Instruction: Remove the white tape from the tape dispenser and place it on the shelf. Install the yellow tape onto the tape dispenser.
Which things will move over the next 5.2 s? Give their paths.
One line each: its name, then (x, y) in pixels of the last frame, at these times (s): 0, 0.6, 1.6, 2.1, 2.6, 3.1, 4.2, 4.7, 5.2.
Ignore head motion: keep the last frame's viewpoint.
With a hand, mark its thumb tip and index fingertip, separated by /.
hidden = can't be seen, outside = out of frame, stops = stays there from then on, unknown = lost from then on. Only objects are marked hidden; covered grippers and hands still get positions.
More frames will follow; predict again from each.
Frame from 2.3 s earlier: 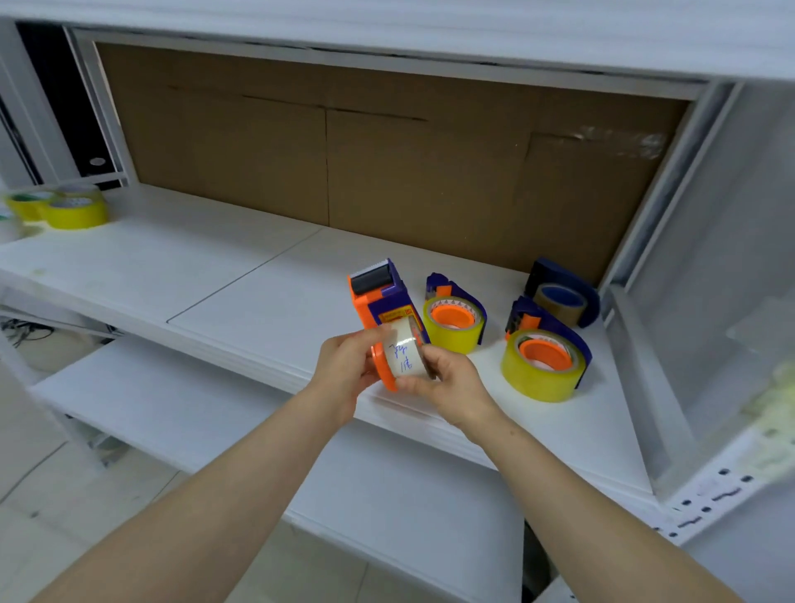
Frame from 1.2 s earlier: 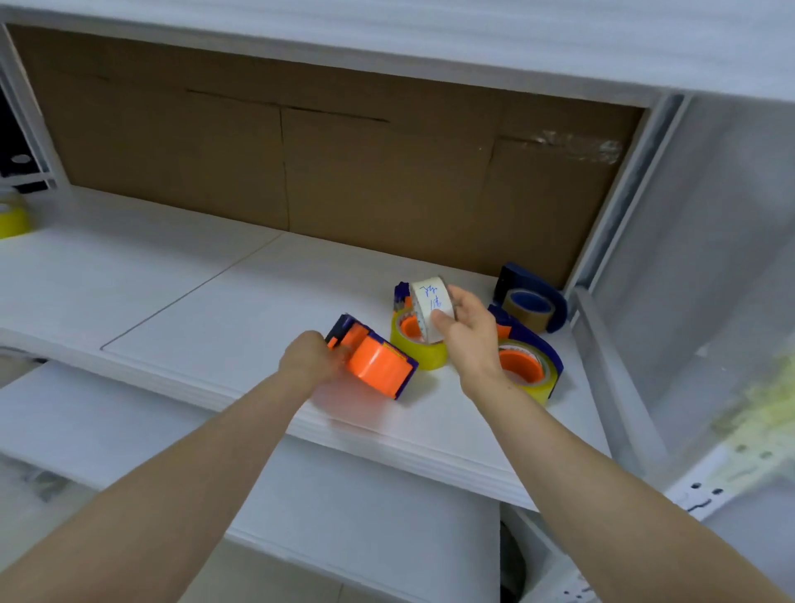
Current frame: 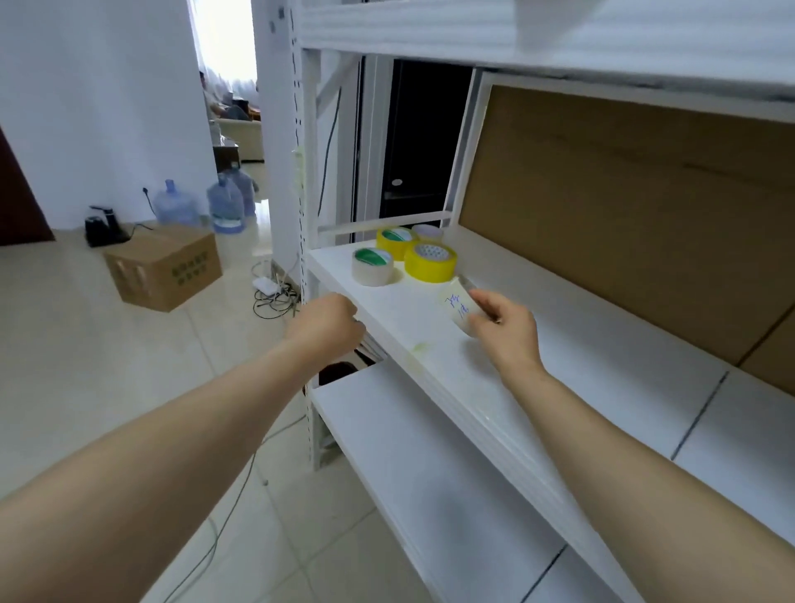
white tape roll: (463, 306) (475, 251) stops
yellow tape roll: (431, 261) (431, 261) (546, 289) outside hidden hidden hidden hidden hidden
left hand: (352, 323)/(356, 327) (368, 226)/(370, 219) (544, 224)/(539, 244) outside unknown
right hand: (475, 320)/(461, 295) (471, 258)/(472, 249) (520, 304)/(536, 288) outside unknown

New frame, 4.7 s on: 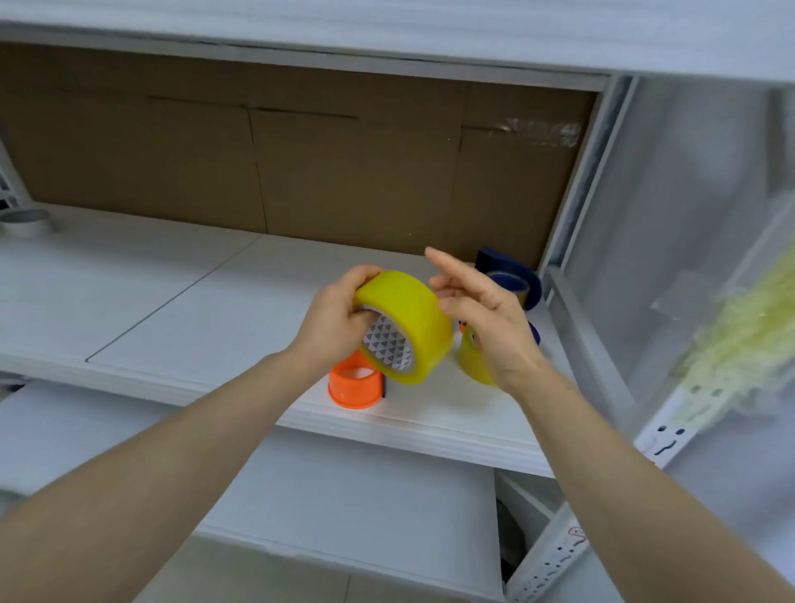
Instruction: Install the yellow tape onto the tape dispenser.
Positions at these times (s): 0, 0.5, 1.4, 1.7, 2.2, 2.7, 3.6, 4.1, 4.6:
orange and blue tape dispenser: (356, 383) (356, 383) (356, 383) (356, 383) (356, 383) (356, 383) (356, 383) (356, 383) (376, 352)
yellow tape roll: (401, 327) (394, 334) (372, 343) (368, 344) (342, 334) (325, 331) (356, 340) (369, 362) (367, 385)
left hand: (371, 311)/(385, 274) (376, 309)/(395, 277) (376, 321)/(383, 317) (371, 319)/(378, 317) (347, 313)/(332, 315) (312, 338)/(333, 345) (339, 314)/(334, 328) (342, 336)/(337, 360) (361, 356)/(325, 367)
right hand: (437, 303)/(424, 258) (415, 316)/(407, 312) (414, 275)/(399, 267) (403, 289)/(398, 292) (388, 281)/(382, 286) (385, 347)/(376, 346) (428, 306)/(419, 320) (397, 345)/(406, 357) (388, 347)/(423, 324)

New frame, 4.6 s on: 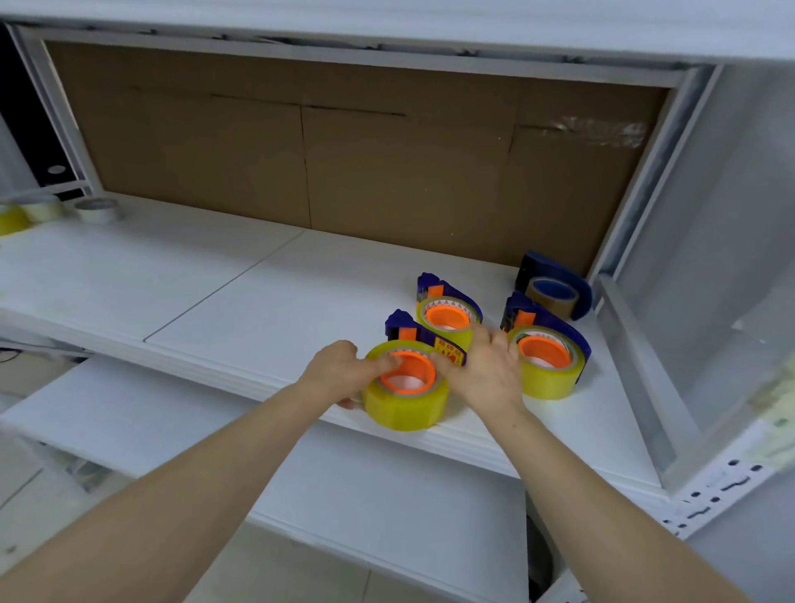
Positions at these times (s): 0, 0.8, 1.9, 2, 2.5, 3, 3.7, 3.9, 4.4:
orange and blue tape dispenser: (415, 353) (426, 292) (417, 292) (416, 291) (415, 286) (405, 284) (364, 292) (366, 323) (345, 318)
yellow tape roll: (405, 385) (415, 351) (421, 357) (421, 357) (423, 353) (424, 345) (449, 334) (454, 351) (440, 341)
left hand: (401, 356)/(363, 363) (412, 333)/(420, 335) (423, 344)/(430, 335) (424, 343)/(425, 333) (434, 343)/(431, 335) (440, 347)/(421, 325) (368, 326)/(374, 333) (360, 357)/(376, 337) (448, 322)/(450, 316)
right hand: (429, 349)/(466, 327) (456, 324)/(450, 325) (428, 305)/(425, 302) (435, 306)/(427, 296) (436, 293)/(433, 293) (446, 305)/(439, 305) (491, 293)/(481, 295) (484, 306)/(473, 306) (458, 297)/(448, 304)

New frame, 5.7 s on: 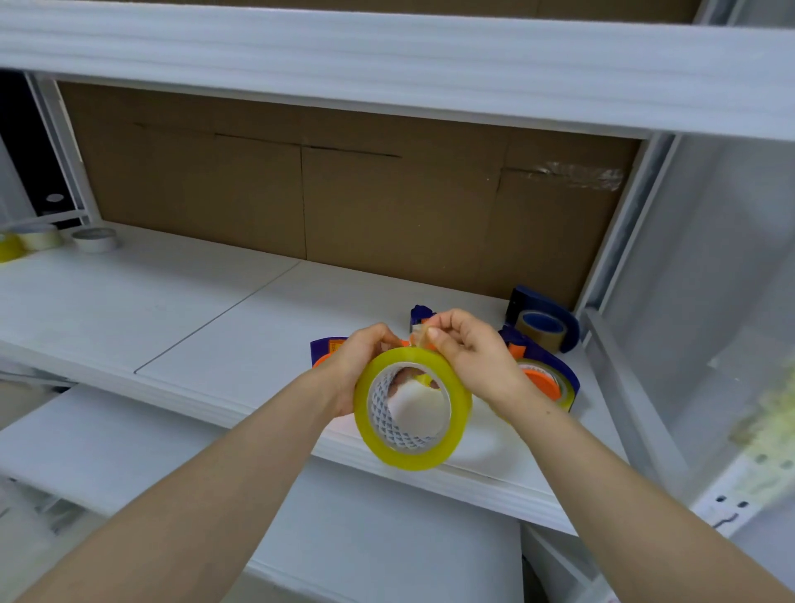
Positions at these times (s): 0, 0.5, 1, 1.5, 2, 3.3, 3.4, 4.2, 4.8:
orange and blue tape dispenser: (329, 352) (355, 361) (400, 320) (416, 319) (378, 307) (350, 343) (353, 350) (350, 372) (358, 383)
yellow tape roll: (412, 408) (453, 399) (441, 368) (433, 363) (384, 362) (343, 379) (338, 383) (335, 398) (334, 407)
left hand: (403, 347)/(413, 364) (356, 383)/(356, 378) (395, 338)/(403, 327) (410, 335)/(418, 329) (392, 348)/(393, 342) (363, 342)/(343, 370) (356, 341)/(335, 375) (354, 352)/(350, 367) (349, 349)/(345, 373)
right hand: (428, 326)/(421, 330) (473, 330)/(466, 333) (479, 314)/(472, 314) (469, 305)/(459, 305) (413, 305)/(405, 310) (388, 320)/(392, 331) (385, 317)/(394, 333) (384, 315)/(399, 316) (380, 358)/(388, 339)

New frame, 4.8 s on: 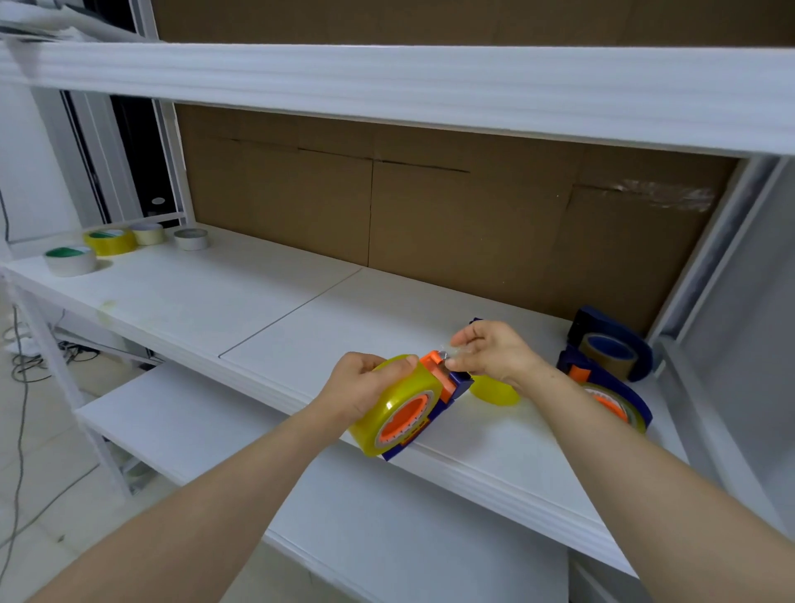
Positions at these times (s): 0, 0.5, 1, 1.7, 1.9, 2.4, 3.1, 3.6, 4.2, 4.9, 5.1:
orange and blue tape dispenser: (434, 383) (434, 378) (431, 385) (422, 380) (423, 381) (424, 371) (442, 348) (440, 344) (435, 344) stops
yellow tape roll: (396, 407) (396, 402) (396, 413) (383, 428) (382, 428) (386, 426) (410, 395) (415, 388) (402, 387) stops
left hand: (414, 353)/(408, 376) (413, 356)/(407, 376) (405, 370)/(398, 393) (434, 371)/(395, 370) (433, 373)/(393, 370) (430, 367)/(397, 363) (435, 366)/(431, 367) (428, 377)/(423, 369) (407, 349)/(398, 370) (397, 346)/(389, 371) (401, 345)/(392, 372)
right hand: (440, 365)/(449, 347) (442, 366)/(459, 340) (437, 368)/(451, 350) (429, 359)/(439, 334) (429, 358)/(441, 334) (435, 346)/(437, 328) (444, 313)/(458, 323) (460, 306)/(470, 315) (470, 285)/(475, 296) (447, 348)/(444, 340) (448, 300)/(441, 317)

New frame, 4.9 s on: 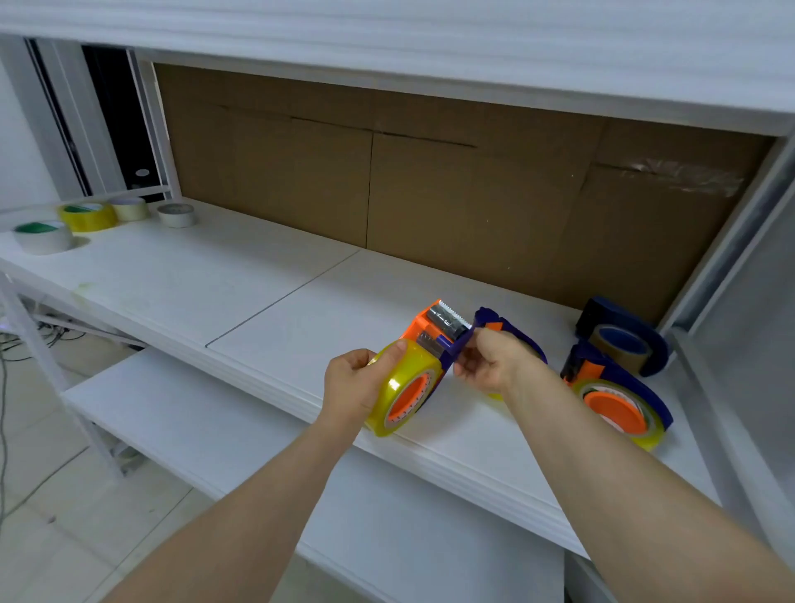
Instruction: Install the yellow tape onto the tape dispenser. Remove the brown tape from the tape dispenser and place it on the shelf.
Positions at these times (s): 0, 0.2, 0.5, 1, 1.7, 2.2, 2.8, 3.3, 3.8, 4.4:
orange and blue tape dispenser: (432, 342) (435, 343) (437, 347) (451, 328) (535, 280) (544, 282) (531, 311) (531, 311) (531, 311) hidden
yellow tape roll: (402, 388) (406, 389) (409, 390) (447, 374) (541, 313) (543, 303) (531, 324) (531, 324) (531, 324) hidden
blue tape dispenser with brown tape: (621, 338) (621, 338) (621, 338) (621, 338) (621, 338) (621, 338) (609, 330) (623, 297) (371, 263) (32, 249)
left hand: (401, 342)/(391, 369) (405, 342)/(395, 371) (411, 340)/(399, 369) (421, 317)/(425, 347) (452, 286)/(466, 309) (468, 268)/(473, 292) (503, 253)/(503, 273) (505, 266)/(511, 284) (373, 282)/(352, 294) outside
right hand: (454, 343)/(451, 335) (457, 292)/(450, 311) (451, 305)/(443, 313) (500, 323)/(483, 342) (565, 316)/(570, 321) (563, 295)/(570, 305) (626, 303)/(642, 305) (645, 310)/(658, 312) (393, 284)/(406, 274) (54, 276)/(63, 274)

